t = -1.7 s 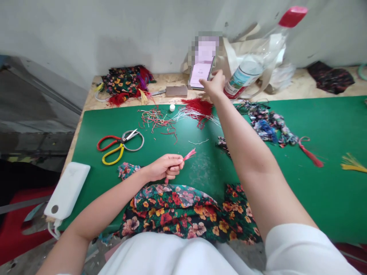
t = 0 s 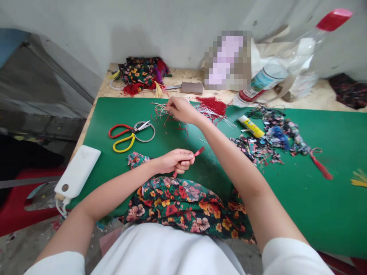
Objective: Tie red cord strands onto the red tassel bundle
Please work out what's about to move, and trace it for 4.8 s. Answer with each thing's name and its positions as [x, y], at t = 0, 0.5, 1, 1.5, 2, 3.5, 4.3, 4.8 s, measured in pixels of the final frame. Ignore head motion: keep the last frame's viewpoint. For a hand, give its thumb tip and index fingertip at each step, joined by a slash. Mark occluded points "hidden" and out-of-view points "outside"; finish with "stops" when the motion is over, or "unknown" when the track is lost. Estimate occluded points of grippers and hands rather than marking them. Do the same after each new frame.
red tassel bundle: [190, 160] [190, 159] [192, 157] [191, 157] [192, 157] hidden [192, 169] [192, 169]
red cord strand: hidden [166, 109] [163, 110] [165, 113] [171, 130] hidden hidden hidden
left hand: [196, 157]/[191, 162] [195, 157]/[191, 162] [195, 157]/[191, 162] [195, 157]/[191, 162] [196, 155]/[191, 162] [201, 162]/[194, 171] stops
right hand: [169, 107]/[168, 109] [170, 109]/[168, 106] [164, 109]/[165, 109] [170, 112]/[169, 113] [174, 125]/[177, 126] [191, 169]/[191, 159] [197, 161]/[201, 169] [196, 159]/[198, 171]

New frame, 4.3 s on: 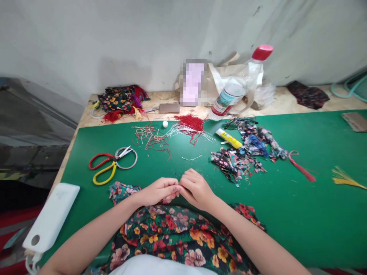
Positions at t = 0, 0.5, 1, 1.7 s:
red tassel bundle: [174, 194] [174, 194] [174, 194] [179, 186]
right hand: [178, 184]/[183, 192] [177, 182]/[181, 194] [177, 181]/[179, 195] [181, 152]/[183, 152]

